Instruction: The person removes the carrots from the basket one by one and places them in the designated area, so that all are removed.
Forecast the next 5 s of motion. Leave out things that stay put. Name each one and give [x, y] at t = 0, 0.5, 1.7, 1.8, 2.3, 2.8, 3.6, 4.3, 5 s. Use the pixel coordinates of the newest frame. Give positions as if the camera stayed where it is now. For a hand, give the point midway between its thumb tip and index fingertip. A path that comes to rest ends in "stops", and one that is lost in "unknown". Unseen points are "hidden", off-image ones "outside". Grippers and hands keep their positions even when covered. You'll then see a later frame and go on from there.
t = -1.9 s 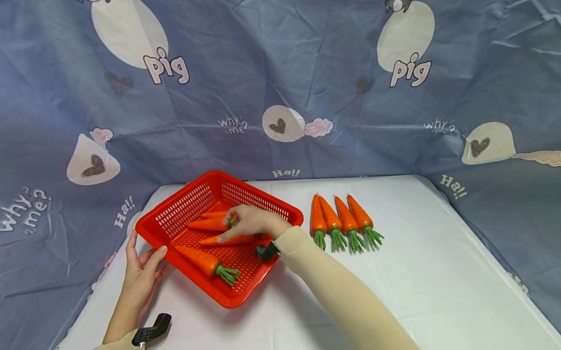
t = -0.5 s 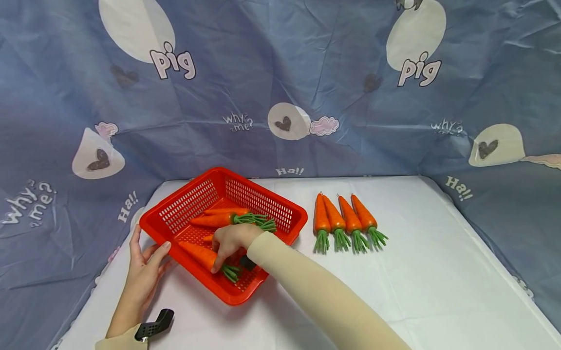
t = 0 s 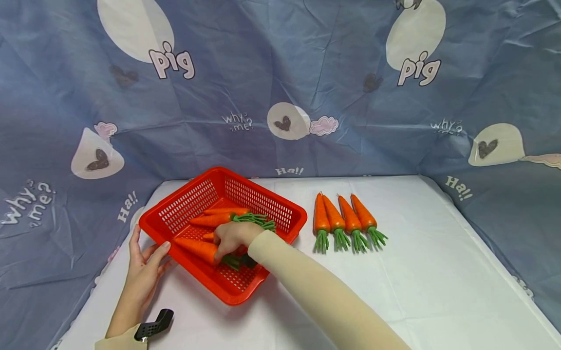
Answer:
orange carrot with green top: [205, 251] [205, 250] [217, 228] [219, 225] [229, 216] [241, 209] [249, 210] [257, 209] [270, 208]
right hand: [209, 258] [209, 257] [219, 234] [220, 232] [227, 222] [239, 217] [249, 217] [256, 215] [267, 217]

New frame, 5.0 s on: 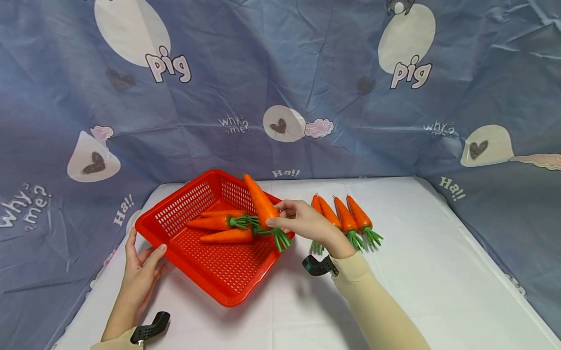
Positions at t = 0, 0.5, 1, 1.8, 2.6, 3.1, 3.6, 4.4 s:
orange carrot with green top: [266, 209] [278, 213] [289, 217] [306, 234] [320, 257] [325, 277] [331, 291] [339, 298]
right hand: [264, 218] [276, 221] [288, 226] [305, 244] [318, 266] [321, 286] [328, 298] [336, 307]

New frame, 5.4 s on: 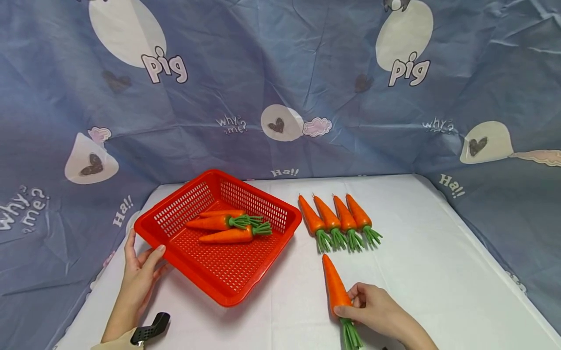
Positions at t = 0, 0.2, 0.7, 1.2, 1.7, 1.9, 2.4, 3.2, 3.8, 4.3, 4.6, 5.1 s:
right hand: [336, 307] [335, 305] [331, 300] [333, 299] [336, 294] [337, 288] [333, 269] [292, 233] [260, 221] [240, 225] [234, 228] [229, 231]

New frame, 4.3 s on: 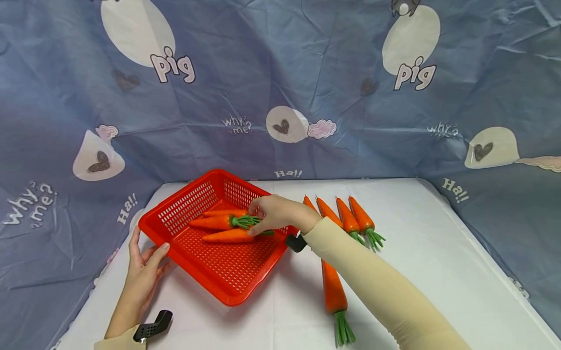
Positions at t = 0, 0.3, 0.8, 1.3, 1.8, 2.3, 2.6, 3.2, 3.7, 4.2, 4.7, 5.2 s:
orange carrot with green top: [236, 236] [236, 236] [233, 236] [233, 239] [231, 247] [219, 264] [221, 256] [217, 262] [216, 261] [219, 254] [219, 245] [222, 235]
right hand: [244, 225] [237, 228] [232, 231] [231, 234] [230, 244] [222, 254] [217, 264] [218, 269] [216, 269] [214, 263] [216, 251] [218, 237]

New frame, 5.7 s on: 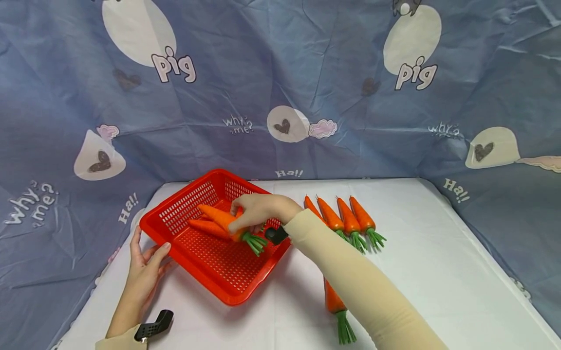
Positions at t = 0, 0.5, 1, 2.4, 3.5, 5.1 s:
orange carrot with green top: [230, 225] [246, 211] [260, 203] [320, 213] [355, 246] [366, 288]
right hand: [227, 225] [243, 213] [256, 205] [317, 218] [350, 246] [359, 287]

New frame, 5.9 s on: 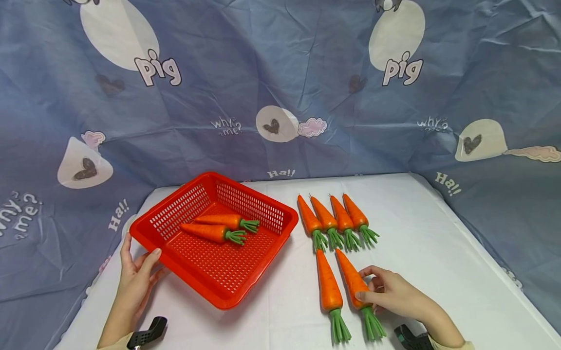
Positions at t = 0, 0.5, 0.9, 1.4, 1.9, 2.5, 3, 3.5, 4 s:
right hand: [350, 287] [350, 285] [348, 283] [347, 283] [348, 283] [351, 282] [353, 274] [346, 253] [321, 233]

